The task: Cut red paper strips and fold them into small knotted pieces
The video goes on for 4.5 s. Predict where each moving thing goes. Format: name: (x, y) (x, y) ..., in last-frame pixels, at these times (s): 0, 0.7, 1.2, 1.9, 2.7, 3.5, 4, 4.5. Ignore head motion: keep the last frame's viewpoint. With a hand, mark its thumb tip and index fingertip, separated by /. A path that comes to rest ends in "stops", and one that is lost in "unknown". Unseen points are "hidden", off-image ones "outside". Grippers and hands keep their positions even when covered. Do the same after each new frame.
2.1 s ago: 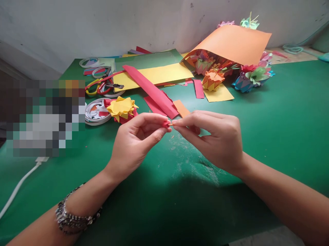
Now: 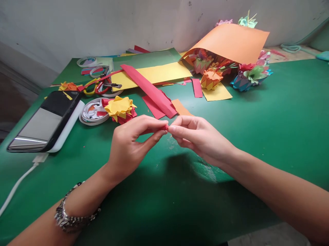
left hand: (165, 132)/(169, 127) (169, 131)/(169, 126) (164, 131)/(172, 127) (165, 128)/(165, 120) (163, 121)/(165, 120) (164, 120)/(166, 125) (164, 127)/(164, 133) (168, 127)/(165, 135)
right hand: (166, 127)/(176, 136) (172, 130)/(174, 139) (165, 125)/(174, 136) (171, 125)/(169, 127) (175, 126)/(165, 120) (172, 126)/(170, 128) (169, 129)/(168, 135) (168, 130)/(167, 135)

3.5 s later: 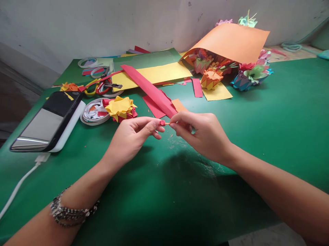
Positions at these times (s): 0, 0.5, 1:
left hand: (164, 119)/(166, 124) (164, 126)/(164, 133) (168, 127)/(165, 135)
right hand: (172, 125)/(170, 127) (169, 129)/(168, 134) (168, 130)/(167, 135)

